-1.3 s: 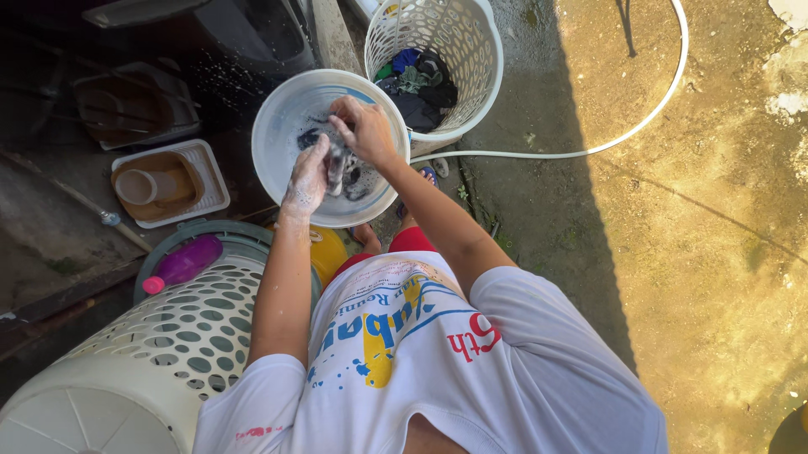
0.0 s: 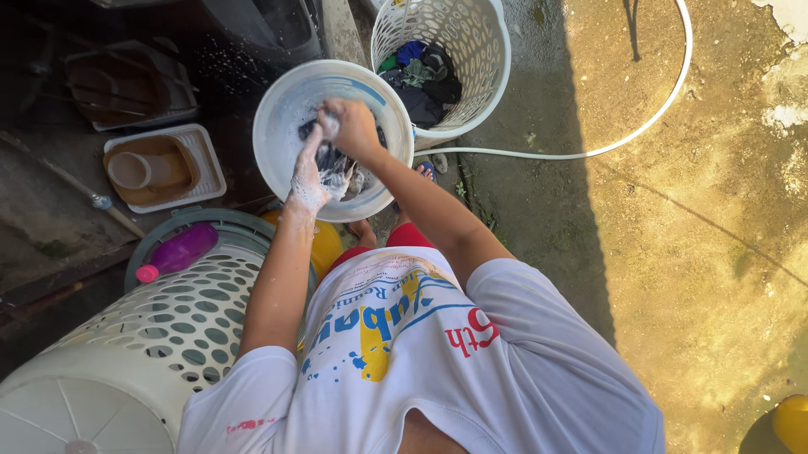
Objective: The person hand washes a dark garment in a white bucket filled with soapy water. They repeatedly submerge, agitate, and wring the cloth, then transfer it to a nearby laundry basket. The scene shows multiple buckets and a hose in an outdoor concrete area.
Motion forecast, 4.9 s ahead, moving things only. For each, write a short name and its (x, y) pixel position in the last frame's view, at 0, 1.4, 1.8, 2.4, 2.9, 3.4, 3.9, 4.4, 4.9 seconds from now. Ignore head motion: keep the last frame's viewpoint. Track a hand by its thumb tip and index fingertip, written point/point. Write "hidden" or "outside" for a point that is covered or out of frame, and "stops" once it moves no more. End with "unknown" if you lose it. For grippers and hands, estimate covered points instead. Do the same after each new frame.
dark gray garment: (336, 161) (341, 151) (345, 163) (316, 153) (338, 168) (322, 152) (333, 161) (334, 146) (322, 145)
left hand: (321, 140)/(329, 141) (318, 145)/(340, 140) (322, 137)/(344, 140) (303, 119)/(322, 124) (316, 135)/(333, 135) (290, 125)/(305, 136) (307, 134)/(329, 128) (352, 173)/(350, 165) (277, 126)/(298, 126)
right hand: (317, 122)/(318, 116) (330, 147)/(337, 138) (348, 137)/(340, 102) (314, 125)/(312, 141) (310, 134)/(316, 134) (347, 163)/(353, 147) (313, 136)/(317, 140) (321, 85)/(333, 97) (344, 155)/(334, 140)

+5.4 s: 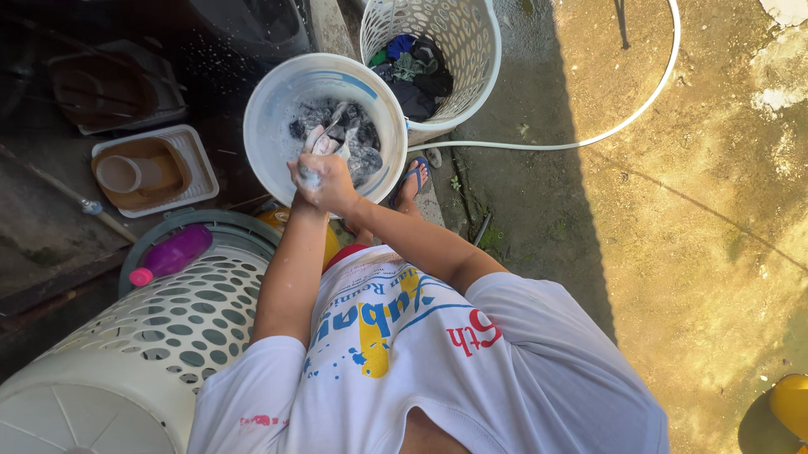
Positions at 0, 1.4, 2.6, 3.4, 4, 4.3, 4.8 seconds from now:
dark gray garment: (331, 149) (338, 152) (323, 150) (333, 142) (304, 141) (325, 145) (338, 153)
left hand: (313, 131)/(336, 128) (313, 120)/(326, 123) (309, 142)/(301, 135) (310, 113)/(324, 124) (268, 124)/(265, 126) (275, 113)/(283, 94) (306, 124)/(327, 120)
right hand: (296, 157)/(310, 164) (309, 122)/(320, 133) (333, 149)/(347, 145) (294, 145)/(316, 156) (331, 136)/(343, 131) (284, 140)/(287, 118) (307, 114)/(321, 123)

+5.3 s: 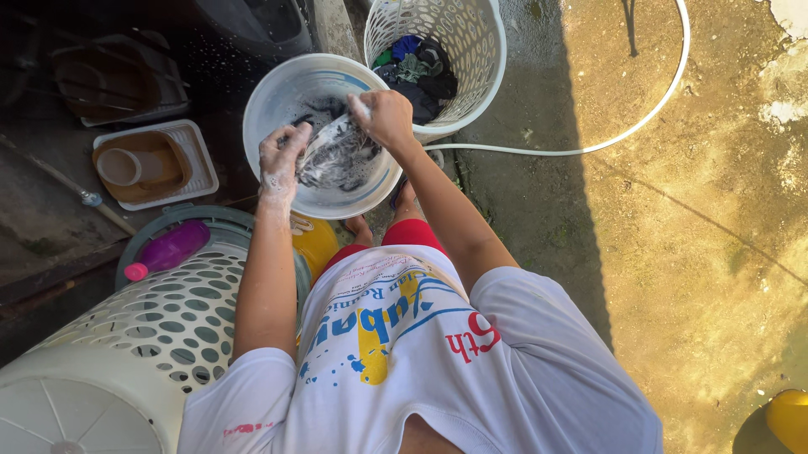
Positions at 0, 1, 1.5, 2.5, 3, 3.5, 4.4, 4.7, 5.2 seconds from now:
dark gray garment: (331, 146) (333, 145) (296, 132) (329, 144) (335, 165) (320, 133) (311, 147) (310, 153) (316, 132)
left hand: (314, 125)/(314, 139) (311, 116)/(329, 116) (257, 113)/(269, 110) (311, 133)/(311, 130) (344, 178)/(337, 173) (340, 129)/(330, 127) (296, 125)/(315, 125) (272, 119)/(301, 123) (335, 171)/(335, 148)
right hand: (340, 99)/(350, 108) (348, 96)/(353, 92) (308, 176)/(298, 138) (339, 130)/(331, 105) (352, 175)/(347, 155) (317, 119)/(323, 118) (286, 135)/(298, 149) (323, 97)/(335, 116) (335, 121)/(311, 111)

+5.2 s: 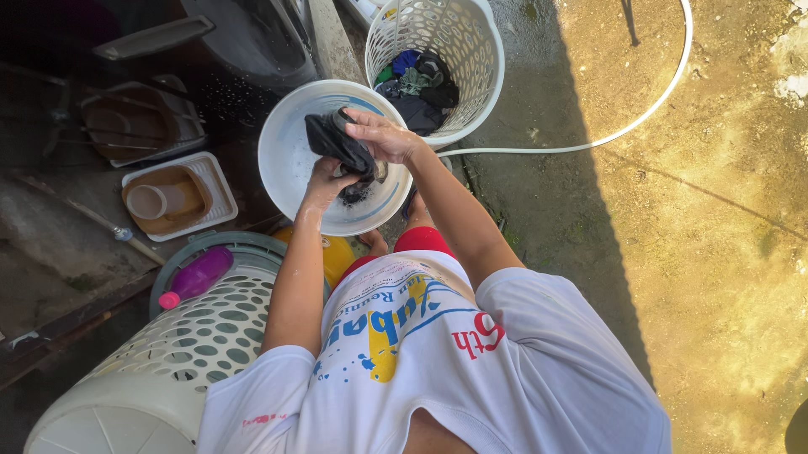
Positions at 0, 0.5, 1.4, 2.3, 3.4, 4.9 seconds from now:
dark gray garment: (338, 143) (347, 134) (350, 154) (323, 155) (313, 119) (343, 168)
left hand: (360, 179)/(357, 157) (325, 125)/(335, 124) (335, 135)/(348, 129) (300, 135)/(324, 133) (282, 115)/(311, 127) (352, 159)/(340, 171)
right hand: (355, 127)/(333, 122) (367, 165)/(357, 124) (340, 121)/(349, 124) (303, 143)/(311, 151) (332, 142)/(321, 101) (347, 151)/(345, 152)

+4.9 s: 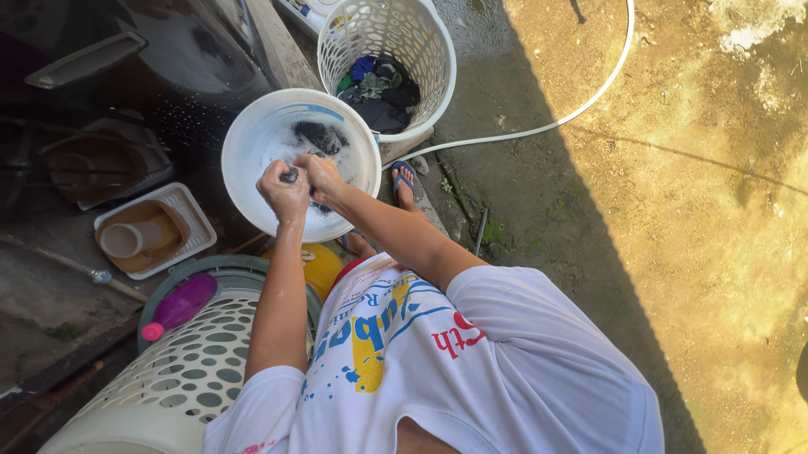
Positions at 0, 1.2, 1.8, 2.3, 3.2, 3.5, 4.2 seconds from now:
dark gray garment: (295, 178) (344, 86) stops
dark navy garment: (318, 136) (318, 136) (297, 131) (203, 163) (101, 124) (102, 117) (262, 141)
left hand: (295, 167)/(284, 180) (283, 187)/(283, 189) (284, 186)/(282, 188) (298, 196)/(259, 169) (145, 217)/(87, 220) (156, 211)/(106, 210) (321, 199)/(312, 187)
right hand: (295, 161)/(295, 162) (279, 145)/(270, 140) (328, 204)/(326, 181) (281, 189)/(287, 186) (274, 212)/(283, 206) (294, 161)/(304, 164) (286, 129)/(283, 124)

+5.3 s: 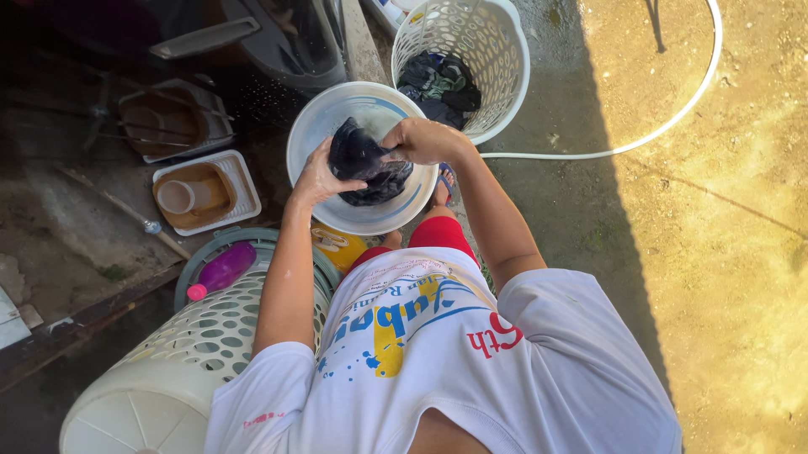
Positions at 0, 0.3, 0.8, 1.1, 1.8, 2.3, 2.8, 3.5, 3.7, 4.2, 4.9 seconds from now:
dark navy garment: (362, 159) (352, 156) (353, 165) (350, 162) (362, 170) (360, 154) (346, 164) (363, 165) (354, 153) (365, 168) (326, 168)
left hand: (363, 183)/(347, 138) (337, 163)/(328, 156) (341, 170)/(342, 170) (328, 157)/(326, 184) (336, 139)/(351, 144) (325, 142)/(344, 144) (290, 145)/(340, 151) (336, 141)/(355, 139) (327, 141)/(345, 141) (332, 148)/(353, 149) (283, 151)/(311, 146)
right hand: (385, 163)/(392, 156) (374, 158)/(358, 148) (369, 162)/(356, 154) (362, 152)/(351, 129) (339, 140)/(347, 148) (335, 152)/(340, 156) (365, 144)/(366, 130) (332, 135)/(341, 152) (328, 153)/(337, 167) (332, 158)/(349, 171) (350, 165)/(353, 166)

